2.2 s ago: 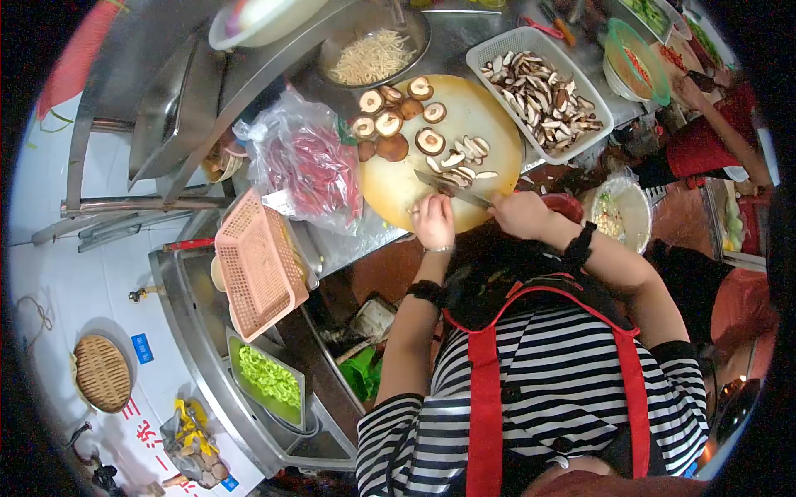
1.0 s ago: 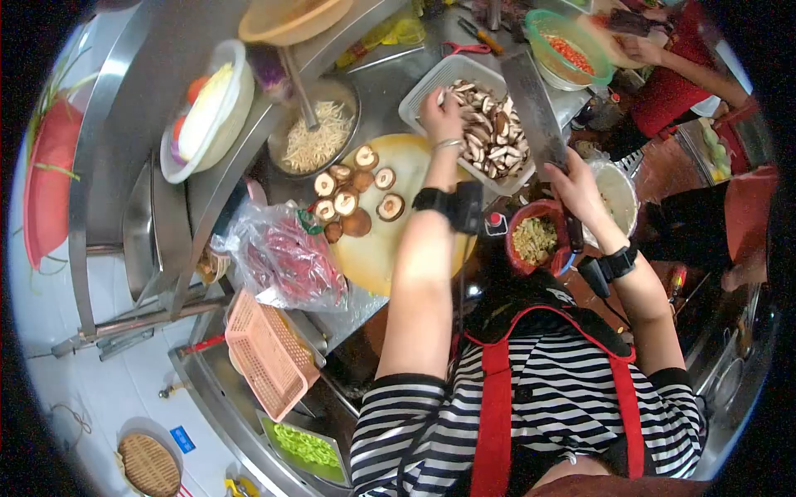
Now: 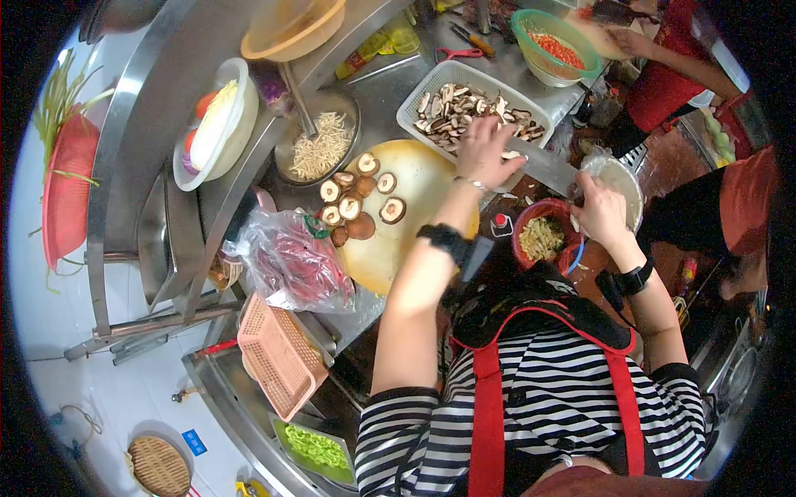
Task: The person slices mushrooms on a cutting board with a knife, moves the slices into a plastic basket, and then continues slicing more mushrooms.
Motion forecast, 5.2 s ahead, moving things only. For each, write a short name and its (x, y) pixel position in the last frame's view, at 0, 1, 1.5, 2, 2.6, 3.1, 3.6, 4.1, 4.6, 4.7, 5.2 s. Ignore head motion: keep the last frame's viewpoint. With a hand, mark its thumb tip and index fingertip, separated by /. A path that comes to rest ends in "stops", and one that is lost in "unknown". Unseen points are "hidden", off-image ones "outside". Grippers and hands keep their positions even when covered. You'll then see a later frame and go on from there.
cleaver knife: (545, 166) (454, 206) (439, 224) (433, 225) (432, 230) (431, 234) (429, 232) (429, 232) (439, 221) (437, 221) (427, 233)
small shiitake mushroom: (387, 183) (398, 227) (421, 230) (420, 234) (420, 235) (417, 236) (417, 237) (415, 241) hidden hidden hidden
dark shiitake mushroom: (393, 210) (384, 260) (384, 262) (384, 262) (384, 262) (384, 262) (384, 262) (381, 263) (413, 242) stops
left hand: (518, 161)/(512, 130) (408, 233)/(398, 218) (418, 242)/(413, 243) (415, 242)/(412, 244) (414, 244)/(411, 245) (416, 244)/(414, 245) (418, 244)/(417, 245) (409, 250)/(404, 248) (413, 246)/(399, 242) (405, 249)/(392, 245) (414, 254)/(409, 252)
right hand: (575, 208)/(582, 181) (498, 231)/(500, 219) (480, 238)/(485, 229) (480, 239)/(485, 230) (476, 241)/(482, 233) (478, 247)/(478, 240) (476, 243)/(477, 236) (474, 247)/(478, 239) (479, 234)/(484, 224) (478, 235)/(483, 225) (469, 246)/(472, 236)

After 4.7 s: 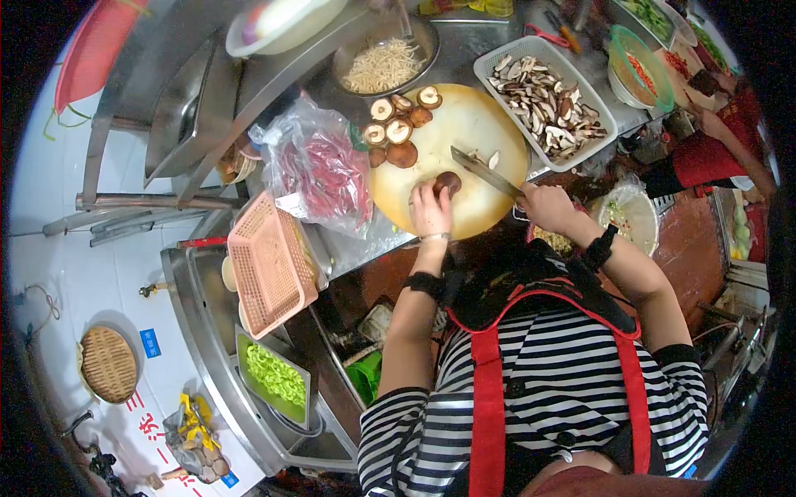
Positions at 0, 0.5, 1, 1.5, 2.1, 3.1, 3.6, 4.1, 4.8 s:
cleaver knife: (486, 173) (472, 182) (473, 182) (469, 188) (465, 190) (466, 189) (466, 190) (482, 169) (473, 177)
large brown shiitake mushroom: (402, 154) (402, 154) (402, 154) (402, 154) (402, 154) (402, 154) (402, 154) (444, 179) (452, 187)
left hand: (444, 189)/(432, 181) (451, 198)/(447, 193) (450, 200)/(446, 195) (449, 200)/(447, 197) (449, 200)/(445, 198) (442, 201)/(439, 199) (414, 184)/(408, 177) (444, 196)/(433, 181) (454, 202)/(444, 192)
right hand: (522, 201)/(529, 193) (510, 208)/(515, 200) (511, 206)/(515, 198) (507, 212)/(511, 204) (503, 211)/(508, 203) (502, 211)/(511, 204) (506, 213)/(513, 205) (515, 197)/(523, 191) (511, 202)/(517, 195)

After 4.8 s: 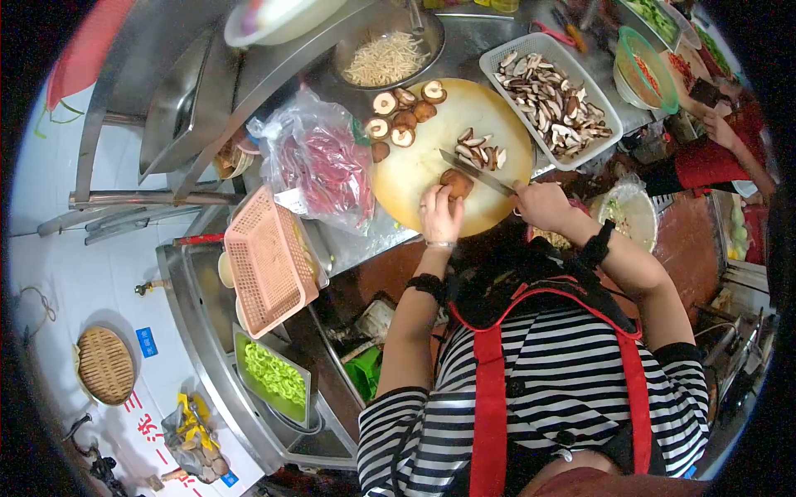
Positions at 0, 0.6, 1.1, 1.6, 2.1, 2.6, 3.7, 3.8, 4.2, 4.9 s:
cleaver knife: (479, 174) (475, 180) (470, 186) (471, 185) (466, 192) (465, 192) (504, 169) (505, 164) (604, 105) (613, 113)
shiitake mushroom: (433, 92) (433, 92) (433, 92) (433, 92) (433, 92) (433, 92) (433, 92) (433, 92) (433, 92) (446, 111)
bunch of mushroom slices: (480, 150) (480, 150) (480, 150) (480, 150) (480, 150) (480, 150) (500, 114) (511, 103) (603, 62) hidden
left hand: (458, 200)/(448, 189) (455, 200)/(451, 194) (453, 200)/(450, 197) (452, 201)/(449, 197) (451, 203)/(448, 201) (449, 205)/(446, 202) (494, 149)/(477, 133) (495, 143)/(478, 128) (580, 87)/(570, 69) (457, 133)/(458, 121)
right hand: (517, 200)/(522, 193) (514, 203)/(518, 195) (506, 208)/(514, 201) (509, 206)/(516, 197) (505, 213)/(509, 204) (502, 214)/(511, 205) (511, 196)/(510, 195) (511, 196)/(510, 195) (610, 150)/(611, 148) (622, 157)/(629, 154)

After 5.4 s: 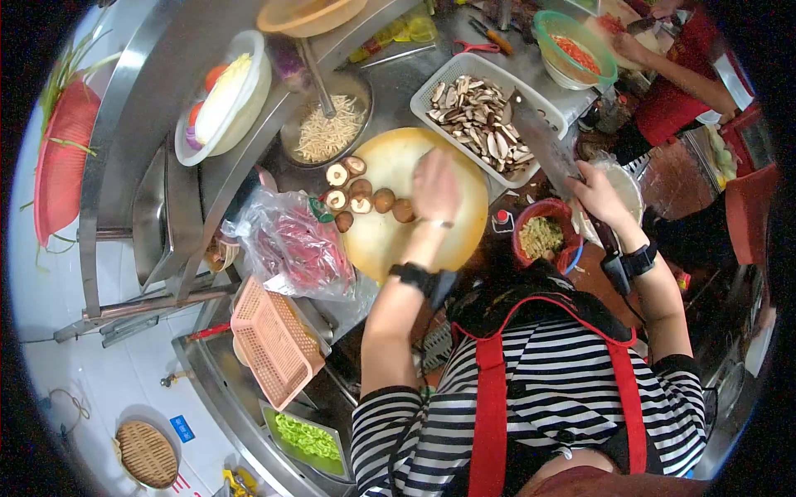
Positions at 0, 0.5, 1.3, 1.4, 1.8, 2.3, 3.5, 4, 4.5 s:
cleaver knife: (544, 143) (560, 159) (586, 165) (590, 166) (591, 172) (464, 207) (442, 227) (438, 230) (435, 233)
shiitake mushroom: (404, 210) (404, 210) (404, 210) (404, 210) (404, 210) (435, 232) (432, 234) stops
left hand: (452, 173)/(449, 153) (489, 136)/(492, 117) (555, 171)/(566, 159) (554, 166)/(563, 154) (483, 135)/(481, 126) (435, 241)/(429, 234) (435, 246)/(431, 242) stops
right hand: (568, 181)/(566, 173) (596, 213)/(592, 184) (618, 213)/(611, 190) (619, 213)/(612, 190) (630, 223)/(622, 196) (518, 238)/(514, 222) (486, 237)/(492, 230) (484, 246)/(488, 236) (477, 248)/(482, 239)

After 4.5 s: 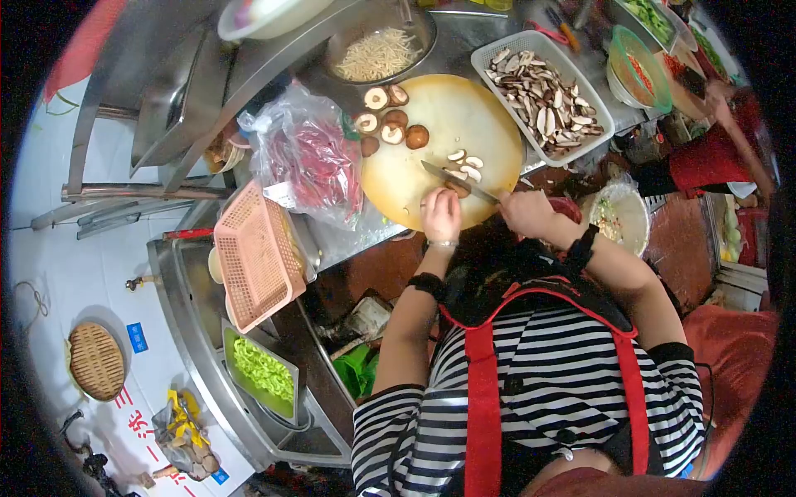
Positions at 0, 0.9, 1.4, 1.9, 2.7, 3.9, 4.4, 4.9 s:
cleaver knife: (463, 183) (463, 183) (470, 199) (470, 168) (460, 183) (449, 191) (460, 176) (453, 184)
brown shiitake mushroom: (417, 135) (417, 135) (418, 135) (443, 184) (444, 187) hidden hidden hidden
shiitake mushroom: (392, 133) (392, 133) (392, 134) (413, 202) (414, 205) (424, 208) (434, 201) (437, 192)
left hand: (454, 197)/(451, 193) (450, 195)/(446, 191) (418, 143)/(410, 123) (445, 196)/(434, 185) (441, 200)/(436, 195) (436, 214)/(419, 207) (420, 200)/(411, 196) (438, 204)/(434, 198)

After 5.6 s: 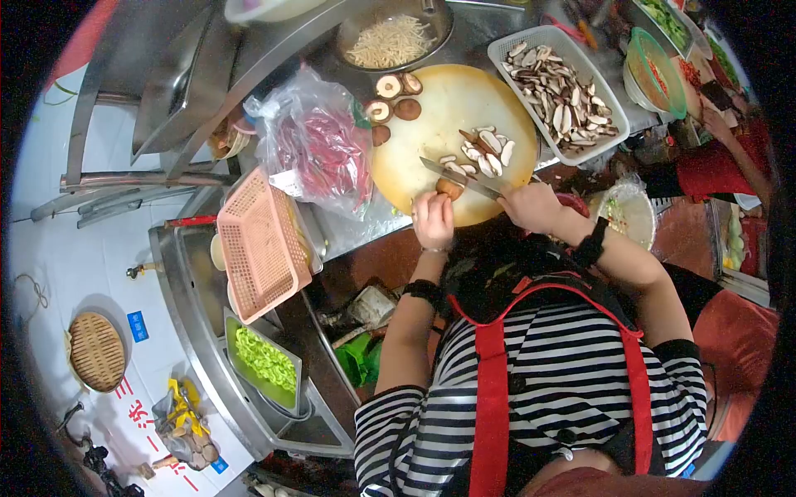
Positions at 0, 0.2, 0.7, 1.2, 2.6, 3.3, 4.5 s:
cleaver knife: (463, 179) (459, 182) (454, 183) (454, 189) (588, 87) (603, 82) (509, 176)
brown shiitake mushroom: (407, 109) (407, 109) (407, 109) (407, 109) (407, 109) (401, 110) (420, 134)
oval shiitake mushroom: (410, 83) (410, 83) (410, 83) (410, 83) (410, 83) (417, 96) (447, 131)
round shiitake mushroom: (388, 86) (388, 86) (388, 86) (388, 86) (388, 86) (403, 84) (429, 115)
bunch of mushroom slices: (483, 152) (483, 152) (483, 152) (483, 152) (572, 63) hidden hidden
left hand: (447, 200)/(443, 196) (447, 201)/(443, 196) (446, 201)/(443, 199) (446, 203)/(443, 202) (579, 67)/(562, 48) (420, 98)/(406, 86) (409, 91)/(404, 76)
right hand: (501, 204)/(512, 198) (497, 205)/(508, 199) (498, 208)/(507, 202) (493, 210)/(504, 203) (592, 138)/(597, 136) (615, 127)/(619, 126) (554, 211)/(556, 203)

